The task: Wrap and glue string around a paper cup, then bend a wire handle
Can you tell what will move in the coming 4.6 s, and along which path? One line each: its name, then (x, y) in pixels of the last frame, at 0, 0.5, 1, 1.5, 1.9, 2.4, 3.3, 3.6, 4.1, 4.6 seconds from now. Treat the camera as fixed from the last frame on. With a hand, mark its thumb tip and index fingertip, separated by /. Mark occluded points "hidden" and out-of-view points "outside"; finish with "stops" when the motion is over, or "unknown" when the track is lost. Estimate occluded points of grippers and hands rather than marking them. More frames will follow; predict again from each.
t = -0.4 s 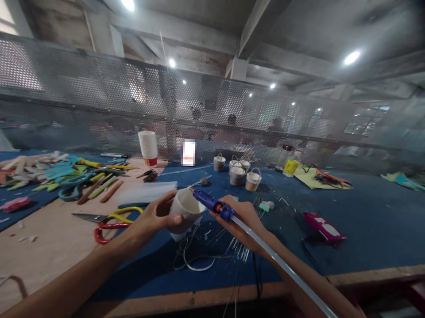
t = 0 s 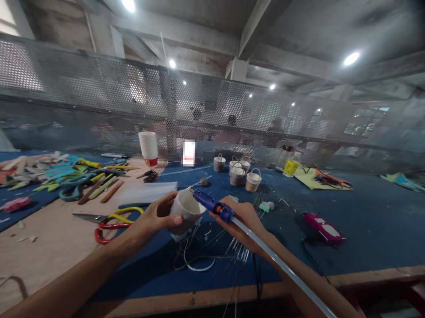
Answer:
blue hot glue gun: (214, 206) (215, 207) (214, 207) (215, 206) (222, 195) (223, 197) (220, 200) (220, 199) (220, 199) (224, 196)
right hand: (212, 216)/(217, 211) (213, 216)/(218, 213) (213, 217)/(220, 214) (215, 215)/(222, 216) (218, 206)/(222, 215) (217, 209)/(216, 209) (215, 212)/(220, 213) (216, 210)/(219, 210) stops

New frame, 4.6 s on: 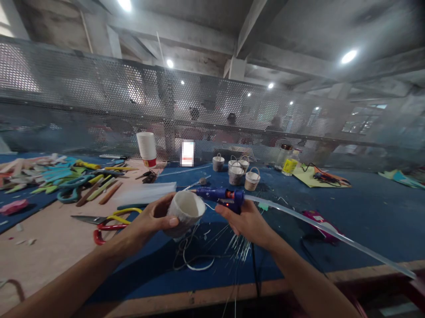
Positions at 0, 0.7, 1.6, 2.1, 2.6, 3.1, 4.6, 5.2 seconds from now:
string-wrapped paper cup: (185, 214) (185, 217) (184, 216) (184, 222) stops
left hand: (178, 219)/(188, 197) (179, 223)/(189, 197) (179, 224)/(190, 196) (167, 232)/(190, 205) (161, 237)/(190, 206) (164, 234)/(189, 205) (172, 230)/(188, 204) (172, 230)/(188, 205)
right hand: (216, 209)/(217, 209) (215, 209)/(215, 208) (215, 210)/(215, 207) (221, 204)/(223, 215) (224, 199)/(224, 213) (222, 202)/(224, 215) stops

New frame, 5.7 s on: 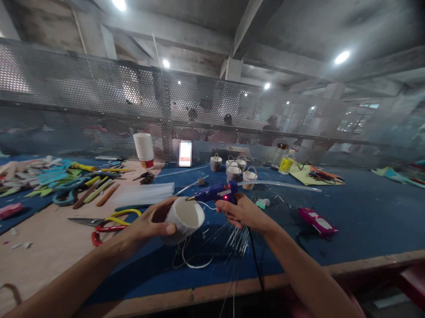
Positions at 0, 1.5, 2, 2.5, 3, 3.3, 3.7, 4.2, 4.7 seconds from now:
string-wrapped paper cup: (183, 220) (180, 215) (184, 214) (173, 265) (174, 245) (169, 235) (172, 235) (160, 234) (153, 233)
blue hot glue gun: (218, 192) (225, 182) (233, 176) (263, 195) (269, 209) (269, 211) (268, 213) (266, 211) (264, 212)
left hand: (172, 229)/(187, 202) (165, 228)/(187, 201) (185, 235)/(186, 198) (173, 286)/(165, 236) (183, 267)/(167, 225) (180, 243)/(169, 222) (181, 243)/(170, 222) (162, 237)/(162, 226) (142, 235)/(153, 226)
right hand: (217, 203)/(220, 212) (226, 192)/(224, 205) (233, 184)/(227, 193) (260, 202)/(254, 208) (264, 216)/(258, 220) (263, 216)/(259, 222) (263, 217)/(257, 222) (259, 216)/(255, 220) (257, 218)/(252, 223)

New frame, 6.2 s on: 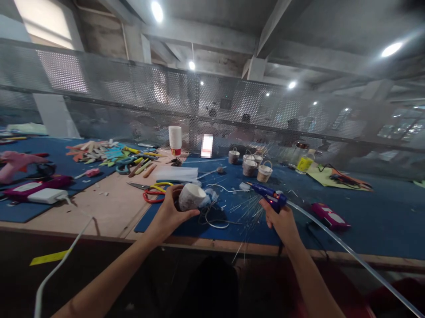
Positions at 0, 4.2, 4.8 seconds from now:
string-wrapped paper cup: (191, 199) (168, 187) (168, 187)
blue hot glue gun: (269, 196) (278, 190) (289, 184)
left hand: (198, 210)/(184, 187) (181, 204)/(180, 191) (203, 201)/(203, 194)
right hand: (261, 200)/(266, 215) (275, 196)/(269, 201) (285, 183)/(283, 188)

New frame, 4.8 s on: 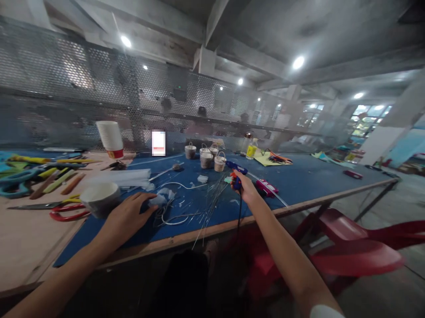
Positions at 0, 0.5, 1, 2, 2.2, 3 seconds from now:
left hand: (157, 204)/(156, 196) (159, 204)/(157, 198) (157, 204)/(157, 200) (121, 198)/(118, 180) (115, 196)/(99, 173) (114, 202)/(101, 181)

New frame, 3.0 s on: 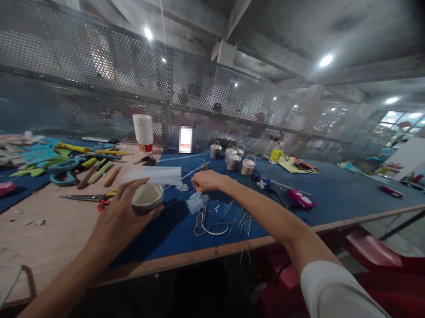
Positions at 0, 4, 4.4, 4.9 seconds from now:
string-wrapped paper cup: (147, 200) hidden (167, 198) (167, 201)
tangled white string: (208, 221) (210, 200) stops
thin wire piece: hidden (229, 195) (223, 197) (199, 202)
right hand: (200, 188)/(199, 189) (238, 200)/(231, 199) (232, 198)/(222, 197) (210, 208)/(205, 210)

